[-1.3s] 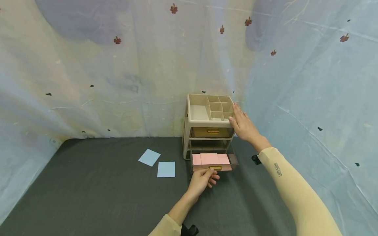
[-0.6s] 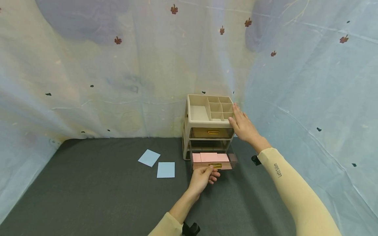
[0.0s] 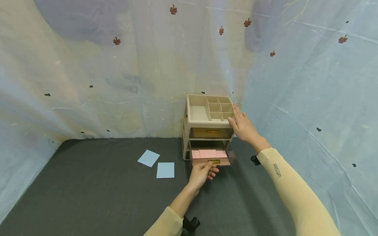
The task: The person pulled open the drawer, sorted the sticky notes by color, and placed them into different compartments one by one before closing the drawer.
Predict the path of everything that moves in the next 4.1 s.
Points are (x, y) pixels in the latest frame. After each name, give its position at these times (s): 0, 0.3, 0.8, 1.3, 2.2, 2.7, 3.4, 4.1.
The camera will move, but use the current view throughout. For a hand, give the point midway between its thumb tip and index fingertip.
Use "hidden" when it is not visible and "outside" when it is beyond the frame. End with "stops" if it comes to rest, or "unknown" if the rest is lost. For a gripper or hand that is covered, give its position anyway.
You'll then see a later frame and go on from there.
translucent drawer with gold handle: (211, 155) (211, 154) (211, 151) (209, 147) stops
left hand: (212, 165) (212, 163) (210, 157) (208, 152) (206, 146) (203, 150) (200, 156) (201, 156)

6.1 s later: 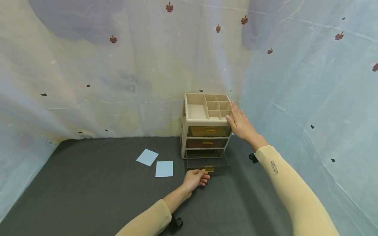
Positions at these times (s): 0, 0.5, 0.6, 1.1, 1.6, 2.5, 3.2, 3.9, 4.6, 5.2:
left hand: (204, 173) (206, 178) (205, 179) (205, 179) (202, 182) (182, 169) (162, 156) (161, 162) (161, 167) (161, 167)

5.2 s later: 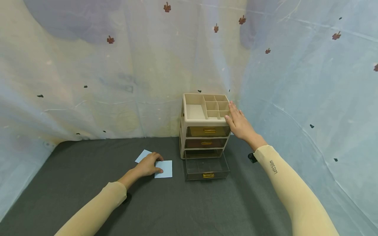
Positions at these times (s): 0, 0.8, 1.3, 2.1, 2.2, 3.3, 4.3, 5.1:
light blue sticky note: (164, 169) (164, 169) (165, 166) (176, 159) (178, 159) (200, 158) (213, 163) (213, 166)
left hand: (160, 167) (159, 161) (159, 159) (167, 151) (170, 151) (192, 151) (207, 157) (208, 160)

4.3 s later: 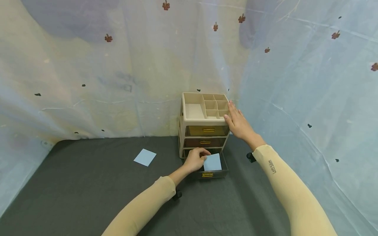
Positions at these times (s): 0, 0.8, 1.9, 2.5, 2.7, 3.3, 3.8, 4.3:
left hand: (206, 156) (207, 160) (207, 164) (207, 162) (209, 161) (209, 155) (198, 149) (183, 146)

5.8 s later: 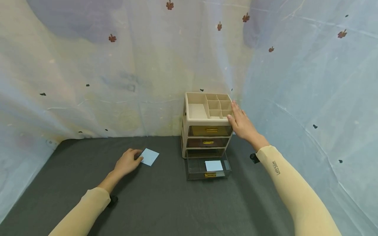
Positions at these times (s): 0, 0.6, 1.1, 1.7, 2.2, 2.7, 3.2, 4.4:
light blue sticky note: (148, 157) (148, 157) (149, 157) (151, 156) (153, 156) (157, 156) (161, 152) (187, 155)
left hand: (139, 155) (140, 160) (140, 159) (141, 158) (141, 154) (146, 150) (150, 148) (177, 150)

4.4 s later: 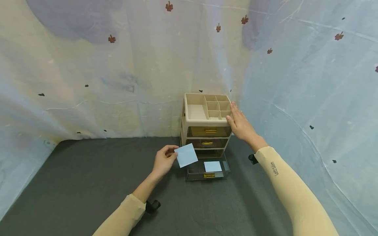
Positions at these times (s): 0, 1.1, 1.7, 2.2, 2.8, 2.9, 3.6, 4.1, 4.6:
light blue sticky note: (186, 155) (201, 164) (201, 168) (201, 169) (200, 168) stops
left hand: (176, 151) (195, 158) (196, 164) (196, 166) (195, 164) stops

